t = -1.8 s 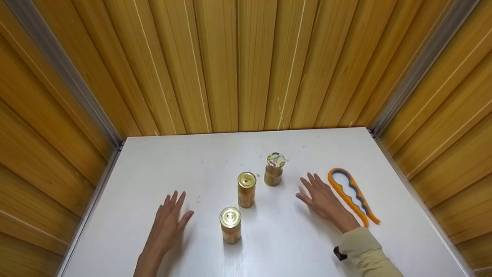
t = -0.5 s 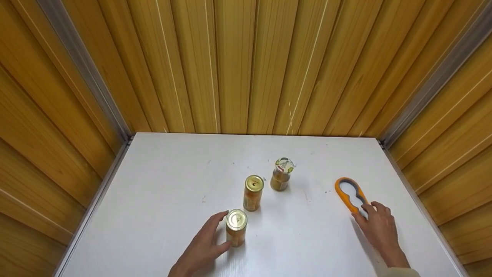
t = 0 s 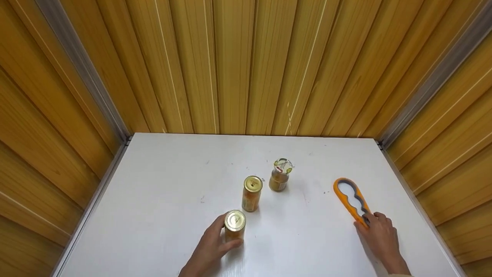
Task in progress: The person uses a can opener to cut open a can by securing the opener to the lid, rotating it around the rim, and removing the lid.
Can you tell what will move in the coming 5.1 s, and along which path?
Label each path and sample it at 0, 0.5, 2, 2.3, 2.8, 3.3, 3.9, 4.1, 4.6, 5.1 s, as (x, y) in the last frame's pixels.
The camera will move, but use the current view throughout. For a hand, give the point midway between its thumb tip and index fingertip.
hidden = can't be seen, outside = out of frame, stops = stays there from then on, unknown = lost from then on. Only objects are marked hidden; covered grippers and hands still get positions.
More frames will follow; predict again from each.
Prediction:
orange jar opener with gray grip: (353, 202) (353, 200) (299, 198) (285, 204) (270, 220) (269, 221) (267, 220) (266, 219) (266, 220) (268, 223)
tall glass jar of orange jam: (234, 232) (236, 231) (258, 230) (263, 231) (265, 231) (265, 233) (264, 234) hidden hidden hidden
gold metal jar lid: (234, 220) (237, 219) (260, 220) (266, 220) (268, 219) (268, 219) (269, 219) (269, 219) (270, 220) (271, 224)
left hand: (242, 229) (244, 228) (268, 228) (273, 227) (276, 229) (275, 229) (276, 226) (275, 226) (276, 230) (280, 232)
right hand: (363, 222) (365, 222) (318, 217) (306, 224) (291, 236) (289, 240) (287, 231) (286, 233) (290, 236) (292, 238)

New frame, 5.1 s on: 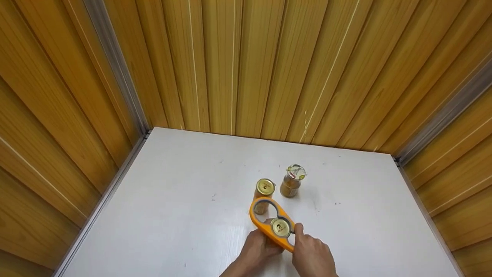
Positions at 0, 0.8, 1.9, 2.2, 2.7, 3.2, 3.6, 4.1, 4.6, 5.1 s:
orange jar opener with gray grip: (278, 226) (280, 239) (280, 243) (289, 234) (311, 226) (325, 227) (330, 228) stops
tall glass jar of orange jam: hidden hidden (276, 257) (275, 257) (263, 254) (251, 253) (243, 242) (231, 224) (223, 200) (223, 180)
gold metal jar lid: (281, 228) (282, 240) (282, 243) (291, 234) (312, 226) (326, 227) (331, 228) stops
left hand: (289, 238) (293, 249) (282, 258) (282, 265) (271, 262) (258, 258) (250, 249) (240, 227) (230, 201) (227, 183)
right hand: (301, 245) (304, 246) (301, 241) (307, 235) (329, 230) (343, 233) (348, 234) stops

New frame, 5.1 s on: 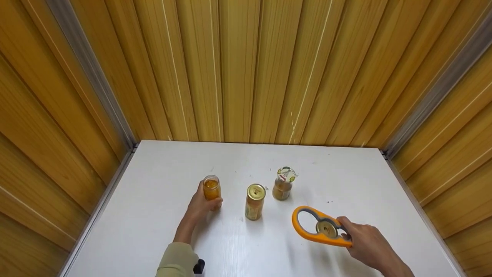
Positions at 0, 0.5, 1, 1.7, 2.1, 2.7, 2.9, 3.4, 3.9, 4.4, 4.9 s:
orange jar opener with gray grip: (324, 229) (326, 228) (327, 227) (330, 226) (329, 226) (316, 230) (310, 234) (298, 241) (292, 247) (291, 249) (288, 250)
tall glass jar of orange jam: (212, 190) (211, 180) stops
gold metal jar lid: (327, 229) (328, 228) (329, 227) (332, 227) (331, 226) (319, 230) (312, 234) (301, 242) (296, 248) stops
left hand: (218, 191) (217, 181) (216, 178) (212, 180) (204, 189) (240, 202) (260, 212) (288, 234) (291, 240) stops
right hand: (343, 236) (346, 235) (346, 235) (349, 235) (347, 233) (337, 234) (331, 235) (320, 242) (312, 248) (310, 250) (309, 252)

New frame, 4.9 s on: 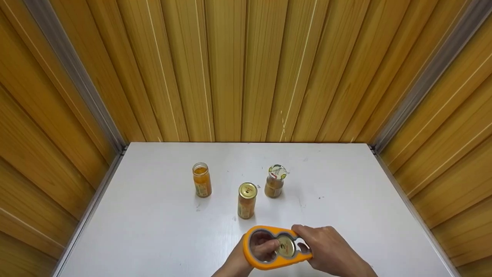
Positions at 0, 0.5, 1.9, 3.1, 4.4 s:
orange jar opener with gray grip: (281, 246) (282, 245) (291, 237) (293, 238) (300, 231)
gold metal jar lid: (284, 246) (282, 248) (193, 203) (198, 211) (199, 212)
left hand: (283, 237) (280, 243) (196, 209) (201, 220) (213, 209)
right hand: (300, 247) (300, 245) (309, 240) (310, 242) (318, 237)

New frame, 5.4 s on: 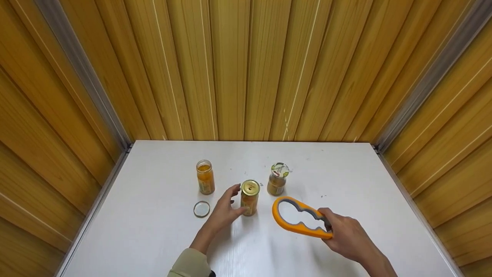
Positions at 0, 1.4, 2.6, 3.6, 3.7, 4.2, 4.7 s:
orange jar opener with gray grip: (304, 219) (295, 210) (272, 219) stops
tall glass jar of orange jam: (249, 201) (255, 212) (266, 233) (266, 235) (266, 235) hidden hidden
gold metal jar lid: (250, 187) (258, 199) (271, 220) stops
left hand: (248, 198) (266, 206) (277, 228) stops
right hand: (323, 228) (312, 219) (290, 225) (289, 230) (289, 231) (289, 238) (290, 240)

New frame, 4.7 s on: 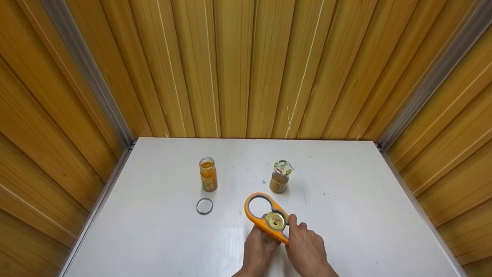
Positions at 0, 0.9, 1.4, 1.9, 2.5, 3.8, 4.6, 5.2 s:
orange jar opener with gray grip: (273, 219) (274, 220) (276, 223) (276, 223) (285, 216) (296, 222) (300, 222) (301, 219)
tall glass jar of orange jam: hidden hidden (272, 239) (272, 239) (274, 235) (243, 181) (243, 168) (244, 168)
gold metal jar lid: (275, 221) (276, 222) (278, 223) (279, 223) (288, 217) (299, 223) (302, 223) (303, 220)
left hand: (281, 228) (286, 227) (284, 232) (285, 231) (283, 231) (249, 177) (248, 167) (245, 172)
right hand: (293, 237) (296, 234) (299, 232) (298, 225) (306, 218) (316, 228) (321, 229) (321, 226)

